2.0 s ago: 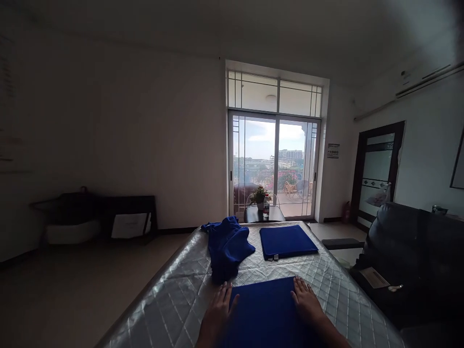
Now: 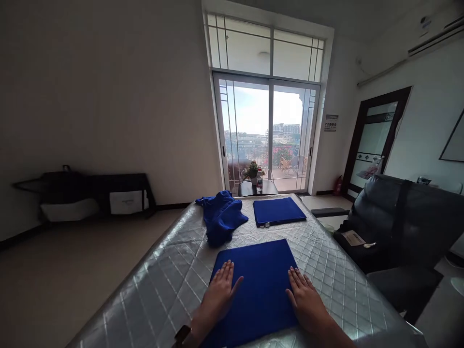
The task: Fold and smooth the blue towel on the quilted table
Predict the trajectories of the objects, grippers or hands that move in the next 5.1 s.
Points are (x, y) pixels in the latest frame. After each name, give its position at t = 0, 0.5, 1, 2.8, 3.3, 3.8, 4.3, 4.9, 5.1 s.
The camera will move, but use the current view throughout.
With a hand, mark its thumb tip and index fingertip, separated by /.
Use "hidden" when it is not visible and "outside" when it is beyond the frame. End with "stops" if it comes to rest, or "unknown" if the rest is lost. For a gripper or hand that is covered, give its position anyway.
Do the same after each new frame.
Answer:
left hand: (242, 279)/(237, 264) (276, 294)/(274, 272) (228, 314)/(221, 291) (234, 306)/(225, 288) (272, 272)/(265, 258) unknown
right hand: (287, 287)/(287, 270) (288, 294)/(289, 275) (289, 295)/(290, 277) (279, 268)/(284, 256) (283, 269)/(285, 256) (281, 268)/(285, 256) (277, 246)/(280, 239) (279, 248)/(281, 238) (280, 249)/(280, 239)

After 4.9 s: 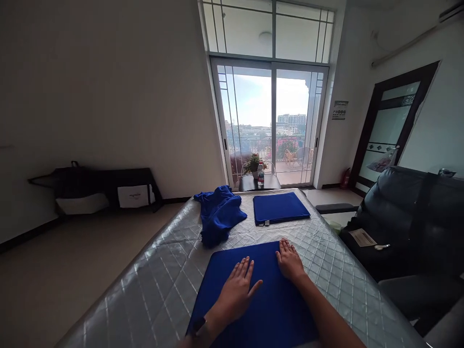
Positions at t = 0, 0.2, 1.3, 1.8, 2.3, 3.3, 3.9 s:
left hand: (260, 280)/(253, 261) (283, 265)/(277, 250) (221, 260)/(218, 249) (225, 264)/(222, 253) (291, 257)/(286, 243) (229, 260)/(224, 250) (244, 252)/(230, 245)

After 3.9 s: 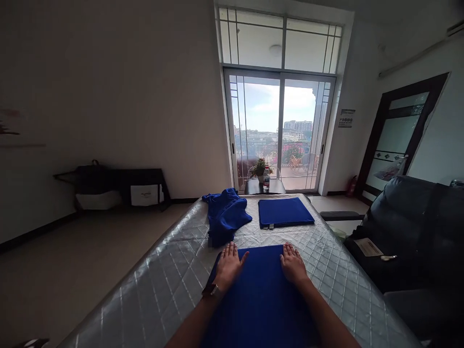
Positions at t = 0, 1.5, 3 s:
left hand: (249, 253)/(236, 245) (239, 261)/(232, 249) (223, 289)/(218, 269)
right hand: (282, 256)/(284, 244) (280, 265)/(284, 252) (288, 301)/(285, 278)

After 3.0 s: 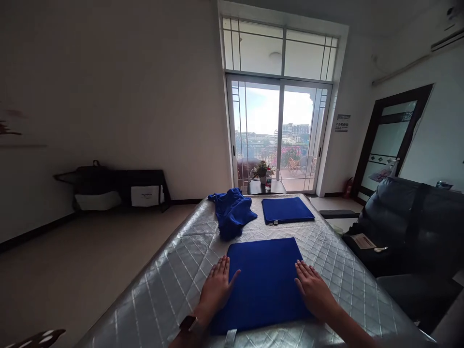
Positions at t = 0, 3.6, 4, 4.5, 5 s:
blue towel with white tag: (264, 279) (290, 233) (286, 186) (287, 207) (286, 209)
left hand: (238, 273)/(231, 257) (259, 198)/(258, 201) (267, 190)/(268, 191) (270, 215)/(272, 217) (257, 212)/(257, 212)
right hand: (295, 281)/(291, 264) (321, 195)/(317, 198) (312, 187)/(310, 186) (312, 213)/(309, 214) (311, 217)/(309, 215)

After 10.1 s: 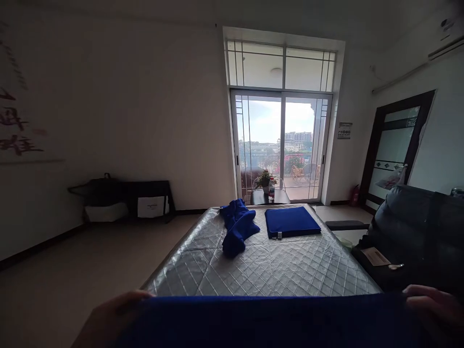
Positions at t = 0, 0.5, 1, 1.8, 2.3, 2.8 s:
blue towel: hidden (258, 311) (262, 293) (264, 290) (265, 286) (270, 288)

